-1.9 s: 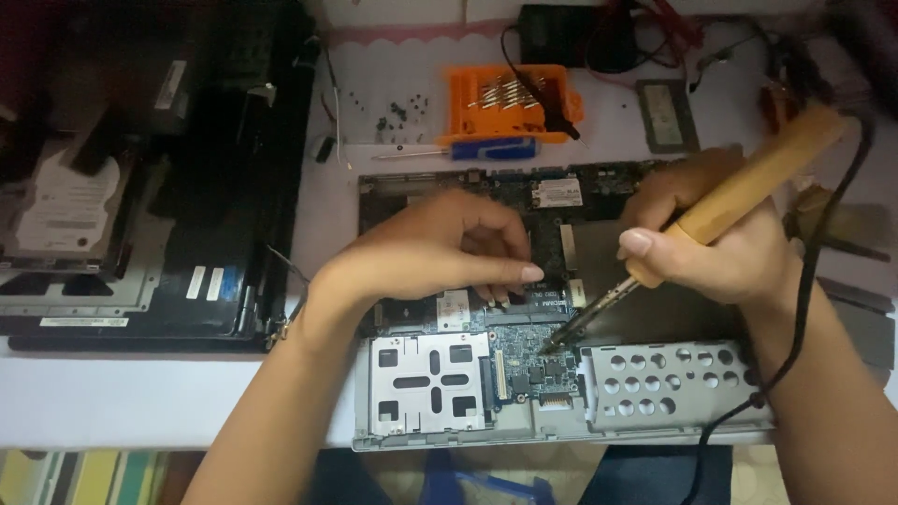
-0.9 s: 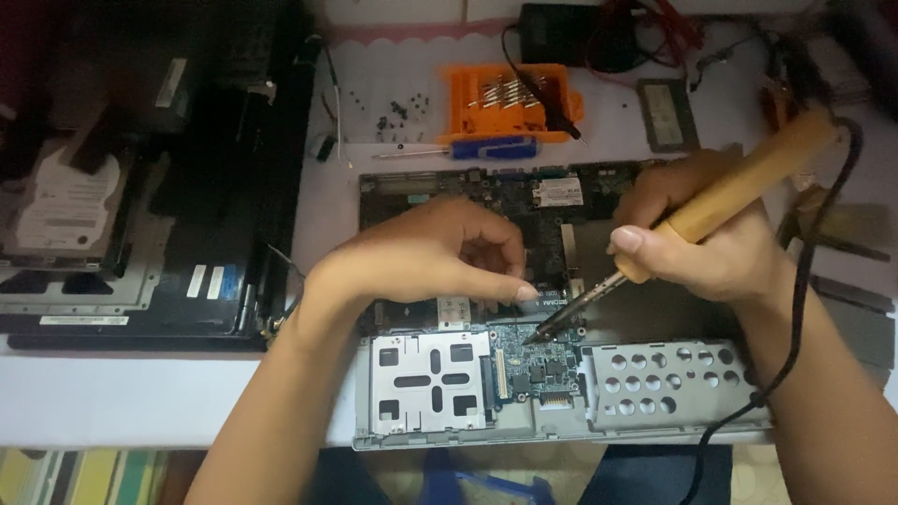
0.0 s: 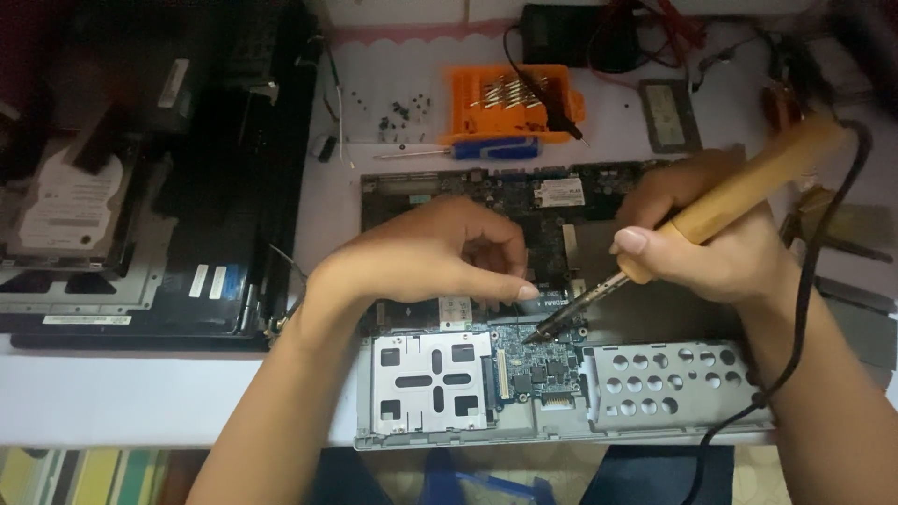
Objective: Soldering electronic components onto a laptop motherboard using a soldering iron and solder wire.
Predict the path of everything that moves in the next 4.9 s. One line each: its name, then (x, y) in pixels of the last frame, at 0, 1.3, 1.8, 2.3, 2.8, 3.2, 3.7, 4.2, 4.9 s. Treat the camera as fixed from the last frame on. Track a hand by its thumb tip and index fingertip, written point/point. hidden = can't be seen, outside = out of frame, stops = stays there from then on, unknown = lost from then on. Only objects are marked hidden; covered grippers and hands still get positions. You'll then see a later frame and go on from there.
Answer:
left hand: (531, 296)/(515, 295) (519, 316)/(525, 298) (512, 309)/(522, 295) stops

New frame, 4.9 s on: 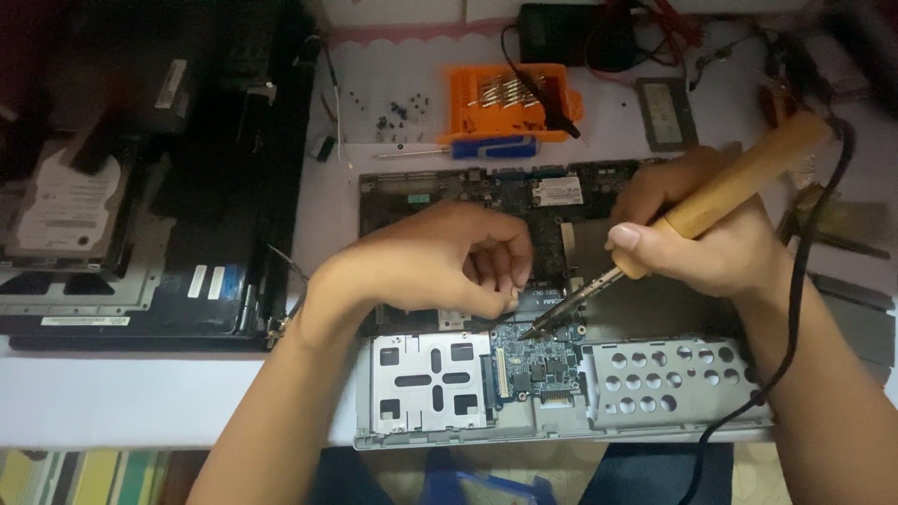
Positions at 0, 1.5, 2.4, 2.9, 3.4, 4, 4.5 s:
wooden-handled soldering iron: (681, 224) (673, 226) (785, 172) (758, 147) (771, 131) (741, 126) (728, 135)
left hand: (507, 303)/(518, 291) (524, 306)/(527, 288) (512, 228)/(509, 186) (433, 107)/(471, 100) (422, 89)/(451, 95) (485, 41)/(483, 7) outside/(551, 8)
right hand: (612, 230)/(631, 251) (609, 231)/(629, 250) (827, 129)/(762, 158) (818, 121)/(751, 130) (786, 163)/(839, 135) (687, 136)/(757, 97) (672, 154)/(753, 114)

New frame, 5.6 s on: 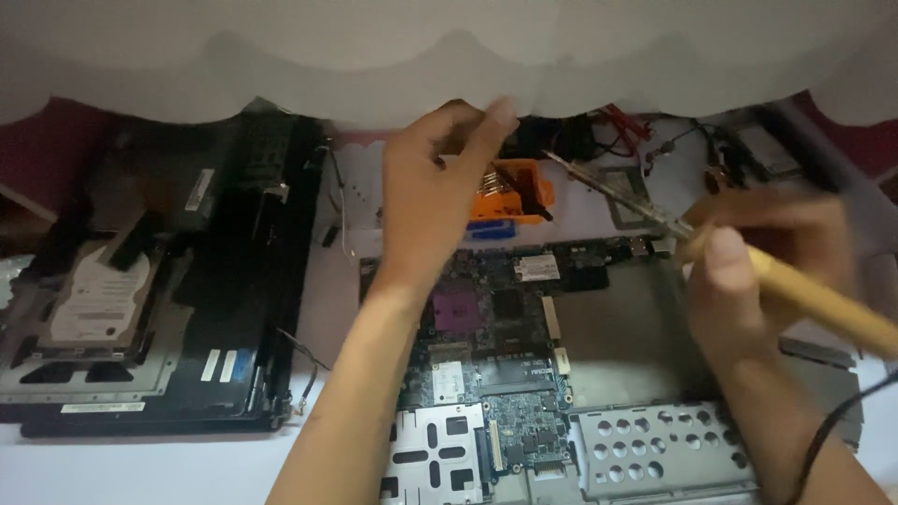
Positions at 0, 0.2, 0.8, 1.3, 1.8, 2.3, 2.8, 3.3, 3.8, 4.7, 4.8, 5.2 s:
wooden-handled soldering iron: (716, 248) (711, 214) (645, 307) (641, 296) (629, 303) (619, 307) (617, 307) (618, 307) (619, 312) (648, 288) stops
short piece of solder wire: hidden hidden hidden (493, 348) (494, 357) (494, 359) (504, 359) (513, 360) (515, 350) (514, 344) (514, 343) (536, 370)
left hand: (505, 115)/(517, 137) (458, 176)/(491, 153) (479, 280)/(483, 283) (494, 335)/(490, 324) (498, 347)/(489, 336) (492, 348)/(485, 330) (498, 358)/(497, 342) (506, 375)/(511, 359) (502, 382)/(505, 365) (506, 379)/(503, 367) (508, 376)/(505, 365) (532, 390)/(526, 379)
right hand: (719, 234)/(739, 237) (708, 209)/(709, 217) (642, 306)/(603, 312) (607, 297)/(608, 304) (589, 307)/(594, 312) (580, 316)/(583, 320) (578, 315)/(583, 316) (576, 316)/(581, 319) (578, 338)/(569, 334) (608, 284)/(603, 297) stops

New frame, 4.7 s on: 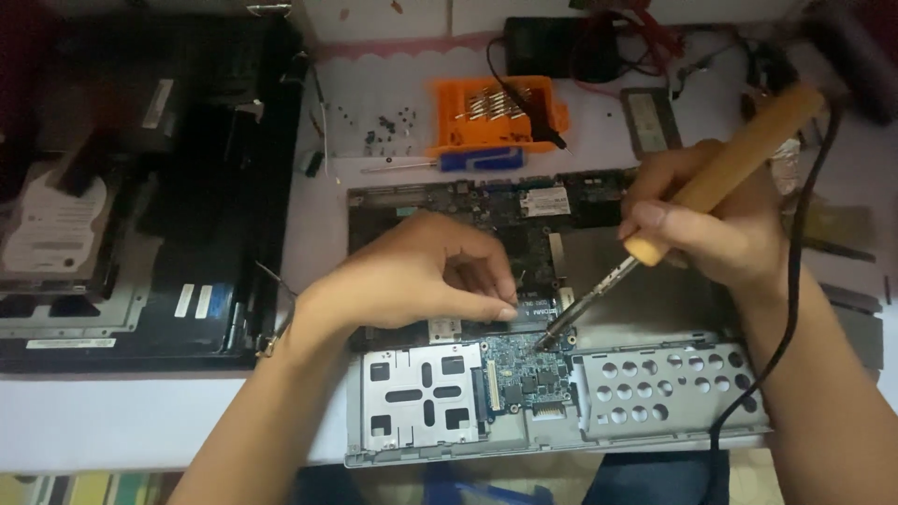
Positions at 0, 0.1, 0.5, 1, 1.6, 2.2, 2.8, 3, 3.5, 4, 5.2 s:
short piece of solder wire: (521, 281) (521, 280) (545, 309) (546, 308) (541, 304) stops
left hand: (511, 317)/(508, 305) (513, 315)/(510, 303) (539, 330)/(533, 318) stops
right hand: (635, 212)/(626, 229) (638, 213)/(627, 231) (634, 220)/(628, 237) (623, 223)/(618, 238) (618, 228)/(617, 243) (617, 227)/(620, 247) (614, 233)/(617, 250) (616, 234)/(624, 250) (614, 234)/(624, 254) (622, 228)/(632, 249) (618, 233)/(622, 247)

